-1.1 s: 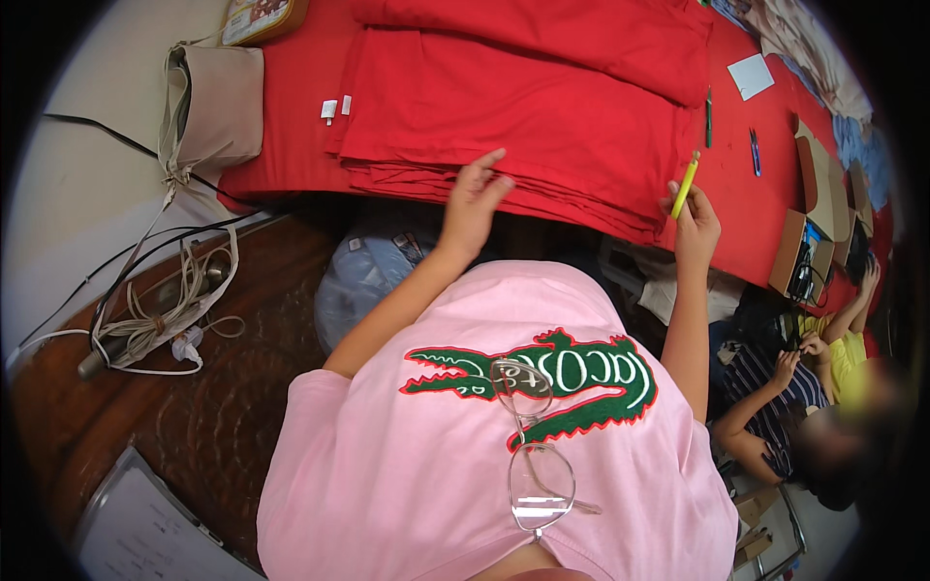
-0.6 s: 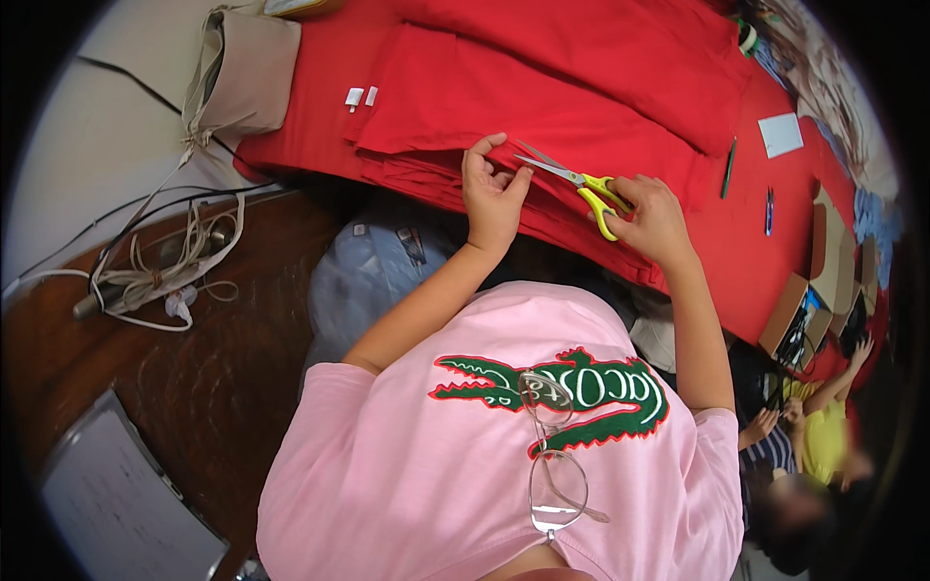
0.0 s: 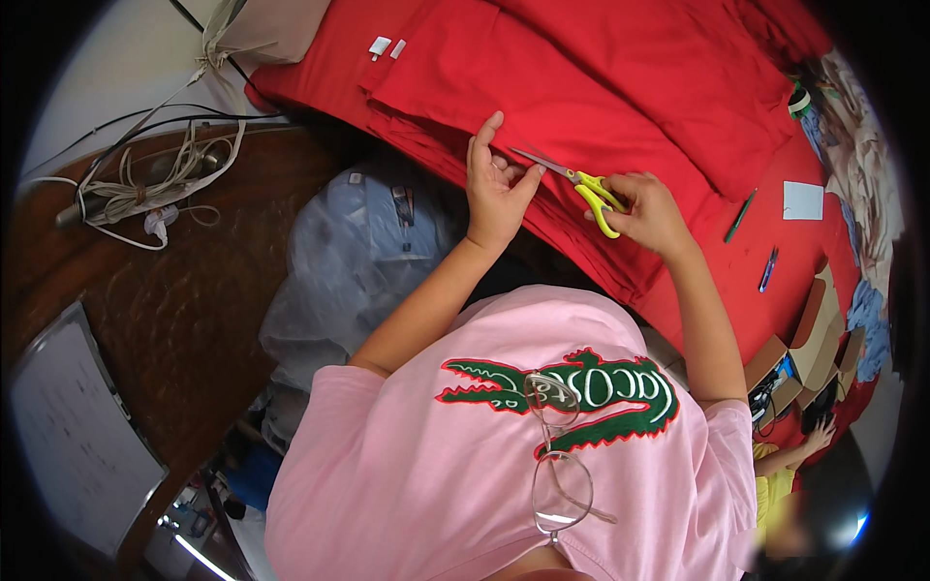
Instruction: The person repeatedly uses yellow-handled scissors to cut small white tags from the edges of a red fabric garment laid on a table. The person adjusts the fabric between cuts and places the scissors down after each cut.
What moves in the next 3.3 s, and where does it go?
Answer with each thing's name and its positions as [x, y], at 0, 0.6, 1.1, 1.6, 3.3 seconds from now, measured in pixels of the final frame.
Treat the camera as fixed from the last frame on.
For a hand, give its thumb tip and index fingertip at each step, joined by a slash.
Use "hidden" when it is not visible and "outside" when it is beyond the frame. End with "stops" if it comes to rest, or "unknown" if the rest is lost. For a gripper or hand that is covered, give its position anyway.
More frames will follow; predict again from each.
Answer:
yellow-handled scissors: [581, 182] [576, 177] [563, 166] [545, 154] [840, 292]
red fabric garment: [555, 116] [555, 115] [547, 109] [543, 106] [656, 88]
left hand: [537, 170]/[499, 115] [521, 151]/[483, 106] [522, 153]/[483, 101] [512, 147]/[463, 95] outside
right hand: [596, 214]/[610, 200] [591, 209]/[604, 199] [582, 198]/[584, 185] [562, 189]/[580, 175] [819, 260]/[818, 256]

